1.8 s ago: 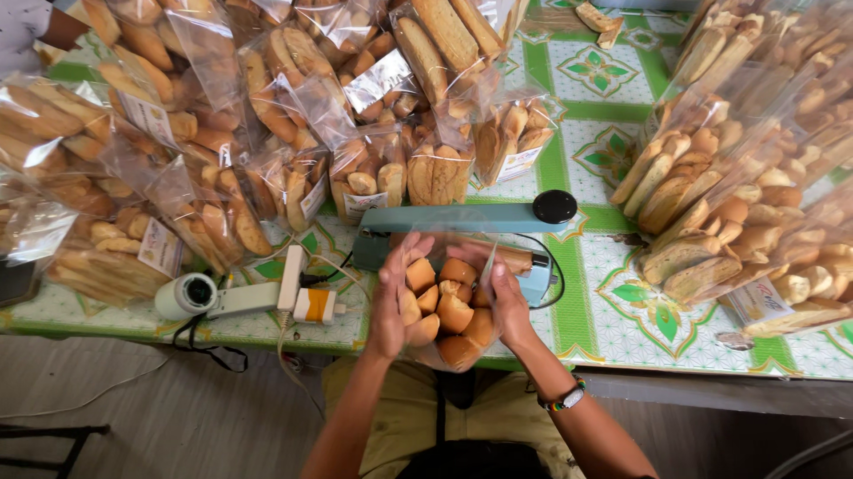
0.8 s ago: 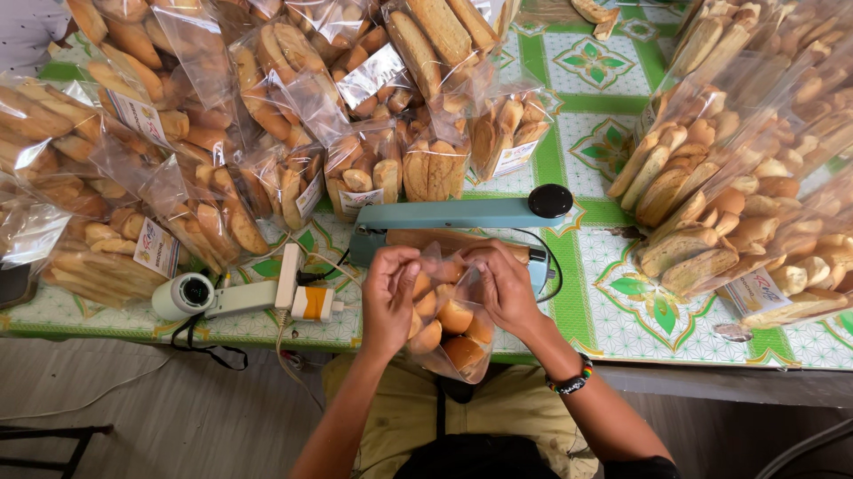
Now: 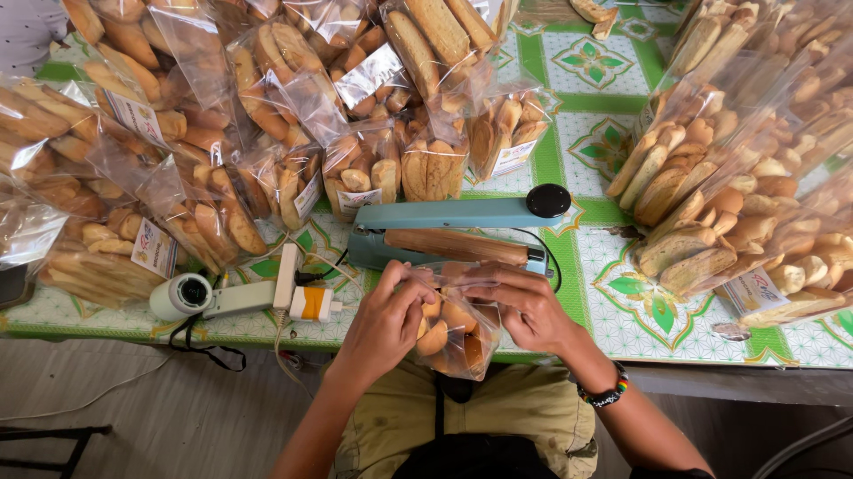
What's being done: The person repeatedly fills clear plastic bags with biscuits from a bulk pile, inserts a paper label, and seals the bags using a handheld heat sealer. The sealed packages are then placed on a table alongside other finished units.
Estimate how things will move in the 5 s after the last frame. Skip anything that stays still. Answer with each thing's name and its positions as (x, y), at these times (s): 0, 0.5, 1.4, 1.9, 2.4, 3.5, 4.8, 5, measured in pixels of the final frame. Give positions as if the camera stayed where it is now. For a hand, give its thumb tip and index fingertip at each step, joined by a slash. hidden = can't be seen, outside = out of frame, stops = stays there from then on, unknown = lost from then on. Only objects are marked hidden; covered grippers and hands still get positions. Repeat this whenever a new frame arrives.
clear plastic bag of biscuits: (450, 323) (451, 320) (466, 345) (460, 321) (456, 313) (458, 320) stops
left hand: (425, 298)/(423, 300) (433, 312)/(438, 301) (427, 314)/(451, 311) (435, 309)/(440, 306) (421, 276)/(440, 282) (440, 296)/(443, 302) (444, 303)/(414, 284) (448, 308)/(424, 286)
right hand: (490, 306)/(471, 290) (480, 310)/(474, 304) (509, 342)/(494, 314) (477, 315)/(478, 304) (484, 297)/(482, 293) (478, 306)/(468, 298) (474, 309)/(505, 279) (466, 311)/(491, 278)

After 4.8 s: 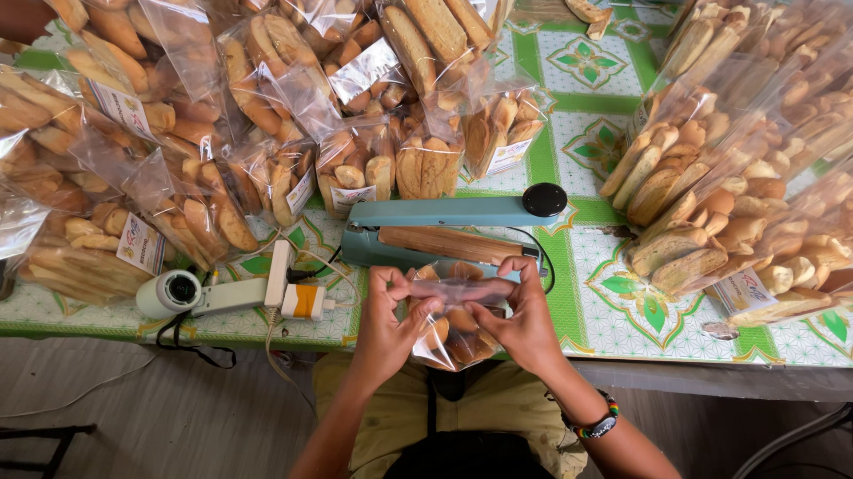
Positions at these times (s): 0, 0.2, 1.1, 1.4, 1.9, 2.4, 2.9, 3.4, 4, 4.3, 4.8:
clear plastic bag of biscuits: (454, 323) (454, 325) (487, 356) (482, 317) (480, 297) (472, 299) (463, 302) stops
left hand: (439, 303)/(408, 283) (442, 307)/(419, 285) (430, 331)/(475, 327) (439, 293)/(480, 299) (438, 269)/(481, 277) (427, 273)/(471, 279) (424, 275)/(458, 281) stops
right hand: (469, 308)/(500, 278) (460, 310)/(486, 277) (492, 282)/(490, 279) (493, 258)/(490, 252) (488, 241)/(485, 232) (523, 148)/(508, 166) (470, 215)/(471, 211) (463, 219)/(464, 219) stops

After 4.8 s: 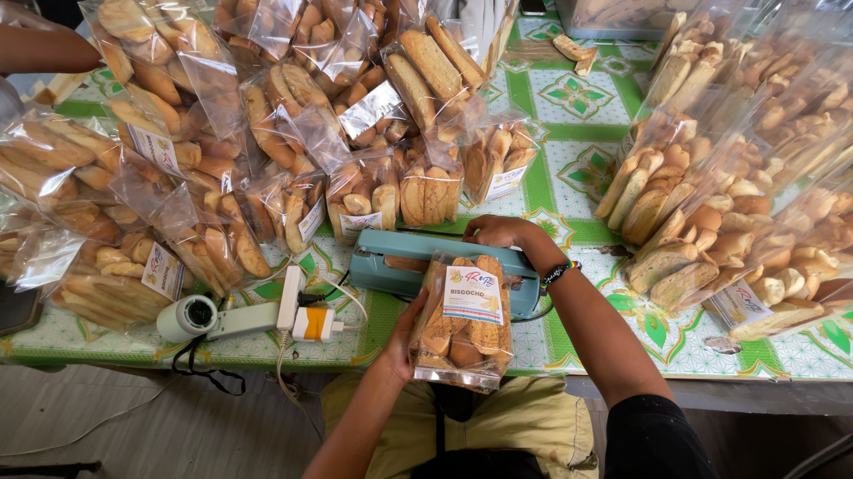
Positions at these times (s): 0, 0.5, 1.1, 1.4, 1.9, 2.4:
clear plastic bag of biscuits: (464, 319) (463, 320) (461, 321) (462, 321) (462, 321) (450, 354)
left hand: (423, 292)/(456, 299) (423, 291)/(456, 297) (423, 293)/(455, 299) (423, 292)/(455, 299) (420, 305)/(452, 307) (414, 353)/(425, 293)
right hand: (466, 245)/(468, 243) (472, 254)/(465, 248) (472, 252)/(465, 247) (470, 252)/(463, 248) (443, 190)/(444, 186) (467, 304)/(461, 298)

